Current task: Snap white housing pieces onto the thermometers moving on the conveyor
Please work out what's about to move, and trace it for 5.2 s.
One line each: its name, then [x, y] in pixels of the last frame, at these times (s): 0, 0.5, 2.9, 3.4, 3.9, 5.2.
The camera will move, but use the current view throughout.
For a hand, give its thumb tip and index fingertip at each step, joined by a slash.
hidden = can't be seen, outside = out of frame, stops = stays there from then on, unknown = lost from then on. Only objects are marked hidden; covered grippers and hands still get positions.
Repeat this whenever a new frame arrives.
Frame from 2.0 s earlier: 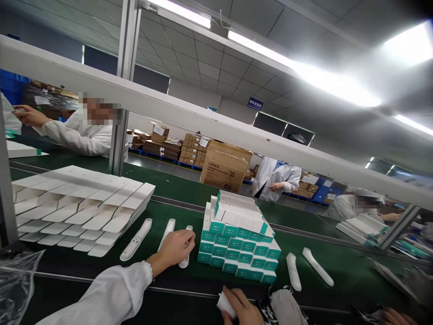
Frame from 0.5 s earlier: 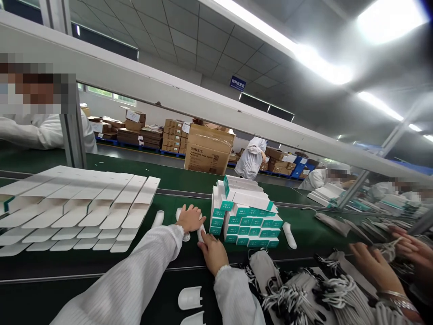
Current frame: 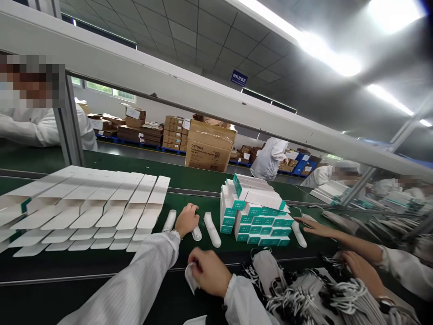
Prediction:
white housing cover: [191, 277] [209, 235] hidden hidden hidden hidden
white and teal carton: hidden hidden [246, 208] [228, 198] [231, 206] hidden
white thermometer: [195, 228] [209, 227] [258, 237] stops
left hand: [195, 215]/[198, 210] [202, 212]/[203, 208] outside unknown
right hand: [195, 266]/[186, 263] [208, 243]/[201, 233] [246, 218]/[253, 211] [230, 201]/[234, 199] [217, 313]/[209, 285] [146, 277]/[146, 252]

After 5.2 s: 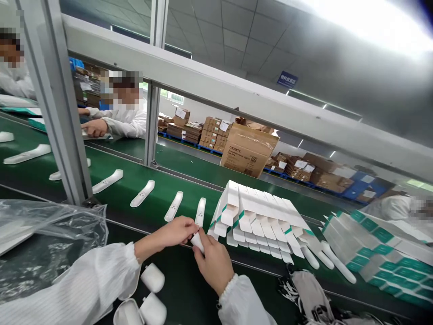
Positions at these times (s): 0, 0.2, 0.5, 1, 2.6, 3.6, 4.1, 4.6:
white housing cover: [198, 241] [200, 226] [205, 219] [216, 222] [348, 250] stops
white housing cover: hidden hidden hidden hidden [233, 264] [237, 225] [327, 245] [327, 245]
white thermometer: [200, 212] [205, 213] [212, 208] [219, 212] [339, 243] stops
white thermometer: [174, 206] [174, 206] [174, 206] [174, 206] [228, 213] [239, 216] [321, 236] [321, 236]
white thermometer: [142, 193] [142, 193] [142, 193] [142, 193] [142, 193] [142, 193] [216, 205] [229, 210]
left hand: [201, 227]/[193, 234] [203, 204]/[200, 206] [212, 202]/[211, 197] [220, 204]/[220, 204] [223, 208]/[222, 201] [236, 212]/[234, 206] [222, 212]/[221, 207] [226, 210]/[226, 205]
right hand: [197, 247]/[196, 228] [197, 233]/[203, 220] [203, 223]/[206, 221] [214, 230]/[218, 220] [228, 259]/[231, 268] [236, 233]/[235, 223] unknown

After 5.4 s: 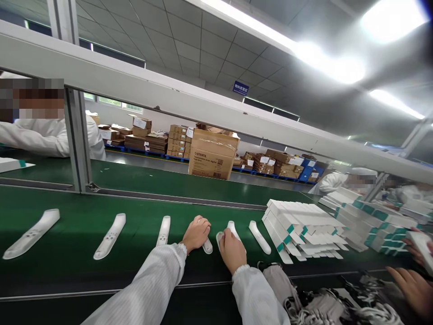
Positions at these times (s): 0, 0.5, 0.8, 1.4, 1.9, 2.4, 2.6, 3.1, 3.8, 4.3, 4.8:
white housing cover: [220, 238] [225, 241] [233, 249] [252, 240] stops
white housing cover: hidden hidden hidden hidden hidden hidden [225, 238] [232, 249] [253, 244] stops
white thermometer: [206, 241] [221, 238] [230, 242] [245, 232] stops
white thermometer: [164, 232] [164, 232] [164, 232] [198, 238] [204, 239] [213, 239] [218, 239] [229, 239] [248, 235] stops
white thermometer: [110, 236] [110, 236] [110, 236] [110, 236] [110, 236] [110, 236] [110, 236] [110, 236] [210, 236] [217, 240] [226, 238]
left hand: [209, 225]/[212, 227] [215, 224]/[220, 223] [219, 225]/[227, 222] [209, 227]/[211, 217] [205, 227]/[207, 219] [214, 224]/[217, 220] [217, 221]/[220, 221] [226, 221]/[229, 221] [216, 226]/[216, 217] [218, 227]/[220, 224] [227, 224]/[229, 221]
right hand: [225, 237]/[222, 235] [229, 246]/[222, 236] [229, 257]/[222, 242] [215, 259]/[211, 244] unknown

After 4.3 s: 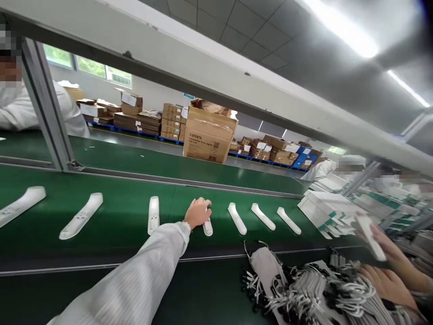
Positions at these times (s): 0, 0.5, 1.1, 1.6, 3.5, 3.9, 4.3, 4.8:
white housing cover: hidden hidden [240, 218] [247, 221] [266, 224] stops
white housing cover: hidden hidden hidden hidden outside [246, 226] [248, 223] [241, 221]
white thermometer: [206, 221] [214, 218] [227, 216] [237, 214] [273, 214] stops
white thermometer: [154, 215] [154, 215] [154, 215] [154, 215] [154, 215] [154, 215] [244, 214] [239, 215]
left hand: [209, 208]/[211, 205] [218, 206]/[221, 203] [228, 205]/[229, 203] [235, 204]/[236, 202] unknown

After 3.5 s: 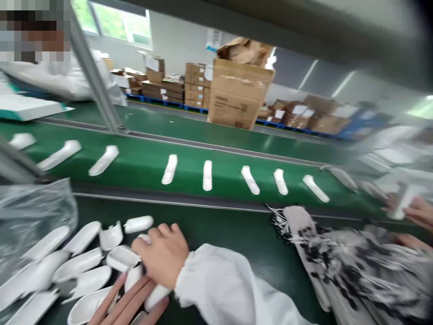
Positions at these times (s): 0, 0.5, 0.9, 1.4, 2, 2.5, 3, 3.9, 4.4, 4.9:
white housing cover: [143, 239] [272, 184] [275, 182] [267, 180] [276, 172] stops
white housing cover: hidden [231, 227] [231, 227] [231, 227] [237, 226] [257, 184] [260, 184] [293, 187] stops
white housing cover: hidden [216, 250] [216, 250] [216, 250] [216, 250] [216, 250] [216, 250] [258, 228] [254, 186] [260, 179]
white thermometer: [250, 180] [250, 180] [267, 178] [265, 176] [276, 167] stops
white thermometer: [207, 175] [207, 175] [207, 175] [207, 175] [246, 175] [251, 176] [259, 174] [274, 170] stops
white thermometer: [170, 169] [170, 169] [170, 169] [170, 169] [170, 169] [170, 169] [190, 171] [245, 178] [252, 178] [256, 172]
right hand: [143, 254]/[145, 249] [268, 184]/[269, 181] [267, 191]/[269, 184] [264, 189]/[266, 182] [231, 223]/[227, 215] [262, 187]/[257, 178] [260, 190]/[258, 182] [258, 239]/[257, 224] [252, 188]/[254, 183] [217, 221]/[214, 210]

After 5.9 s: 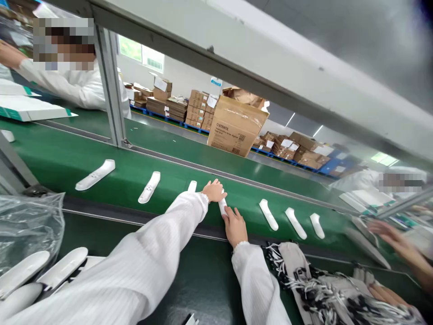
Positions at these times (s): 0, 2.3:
left hand: [226, 191]/[224, 188] [201, 186]/[202, 184]

